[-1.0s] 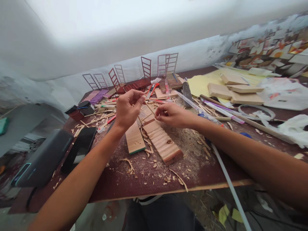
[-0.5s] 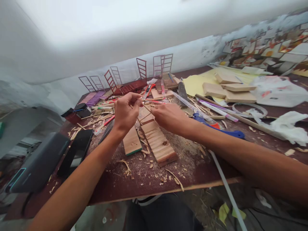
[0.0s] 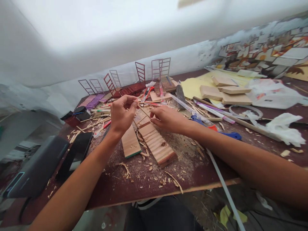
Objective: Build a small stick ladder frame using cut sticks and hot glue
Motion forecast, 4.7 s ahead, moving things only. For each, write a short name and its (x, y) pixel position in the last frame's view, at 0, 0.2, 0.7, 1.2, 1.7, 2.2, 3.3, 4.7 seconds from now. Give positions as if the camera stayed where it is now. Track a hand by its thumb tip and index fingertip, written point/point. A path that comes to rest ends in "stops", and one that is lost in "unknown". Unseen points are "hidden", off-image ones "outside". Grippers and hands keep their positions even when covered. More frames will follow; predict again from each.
left hand: (138, 102)/(139, 101) (138, 102)/(138, 100) (139, 102)/(139, 101) (138, 102)/(138, 101) (139, 102)/(138, 101) (138, 102)/(133, 96) (139, 108)/(137, 99) (141, 133)/(137, 130)
right hand: (152, 119)/(152, 121) (152, 120)/(151, 123) (152, 119)/(154, 123) (154, 117)/(160, 122) (152, 121)/(151, 125) (149, 118)/(149, 123) (144, 113)/(150, 118) (146, 115)/(151, 120)

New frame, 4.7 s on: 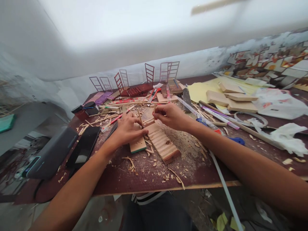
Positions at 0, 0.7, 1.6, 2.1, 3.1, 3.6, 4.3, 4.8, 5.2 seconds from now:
blue hot glue gun: (203, 125) (203, 125) (203, 125) (203, 125) (203, 125) (207, 134) (223, 102) (187, 109) (200, 98)
left hand: (147, 131)/(143, 128) (145, 128)/(143, 128) (144, 124)/(141, 126) (144, 125)/(143, 127) (154, 106)/(151, 104) (152, 105)/(149, 104) stops
right hand: (154, 115)/(157, 120) (153, 115)/(158, 120) (154, 119)/(157, 124) (155, 120)/(158, 124) (156, 118)/(158, 122) (228, 145)/(219, 135) (217, 109)/(221, 117) (182, 119)/(185, 120) (185, 108)/(191, 108)

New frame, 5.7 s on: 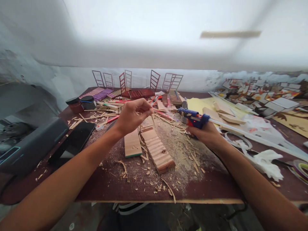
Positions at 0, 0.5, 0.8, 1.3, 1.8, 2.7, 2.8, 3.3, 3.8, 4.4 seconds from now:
blue hot glue gun: (195, 117) (206, 115) (186, 128) (176, 128) (175, 129) (184, 127) (186, 128) (179, 133) (176, 140) (176, 140)
left hand: (153, 112)/(152, 111) (153, 112)/(151, 111) (151, 111)/(150, 109) (151, 109)/(149, 107) (150, 109)/(149, 106) (152, 110)/(150, 110) (153, 110)/(150, 110) (153, 110)/(151, 112) (153, 111)/(152, 112) (144, 126)/(142, 107)
right hand: (185, 128)/(188, 127) (189, 120)/(192, 124) (176, 135)/(182, 139) (168, 135)/(174, 139) (167, 135)/(171, 138) (177, 132)/(183, 132) (179, 131)/(185, 131) (179, 140)/(178, 134) (151, 121)/(154, 125) (152, 119)/(155, 124)

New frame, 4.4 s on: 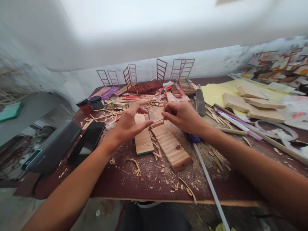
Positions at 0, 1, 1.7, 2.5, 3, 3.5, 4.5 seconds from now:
small wooden stick ladder frame: (156, 119) (157, 120) (157, 120) (164, 120) stops
left hand: (154, 122)/(150, 102) (159, 132)/(157, 113) (159, 136)/(156, 110) (163, 140)/(165, 110) (164, 141)/(165, 111) (163, 141)/(163, 111) (157, 126)/(155, 125)
right hand: (162, 114)/(167, 118) (163, 114)/(166, 119) (164, 112)/(165, 113) (168, 111)/(178, 117) (168, 110)/(177, 117) (168, 111)/(175, 118) (170, 115)/(176, 119)

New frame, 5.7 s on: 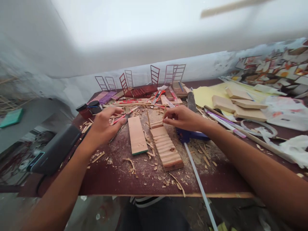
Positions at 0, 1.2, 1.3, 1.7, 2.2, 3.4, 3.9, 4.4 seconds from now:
left hand: (125, 119)/(124, 113) (99, 137)/(97, 122) (97, 135)/(95, 120) (134, 129)/(133, 116) (144, 127)/(141, 126) (153, 134)/(150, 129) stops

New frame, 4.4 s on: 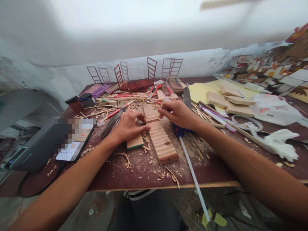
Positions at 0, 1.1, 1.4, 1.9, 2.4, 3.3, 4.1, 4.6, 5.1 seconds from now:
left hand: (149, 128)/(145, 124) (149, 128)/(145, 123) (148, 125)/(146, 122) (144, 122)/(144, 120) (146, 121)/(144, 120) (148, 120)/(146, 121) (146, 117)/(145, 118) (149, 126)/(147, 117) (147, 126)/(147, 111)
right hand: (158, 111)/(162, 118) (158, 112)/(162, 118) (157, 112)/(163, 118) (160, 112)/(164, 117) (165, 106)/(164, 110) (160, 116)/(161, 117) (160, 115)/(162, 117) (162, 111)/(163, 114) (165, 107)/(166, 109)

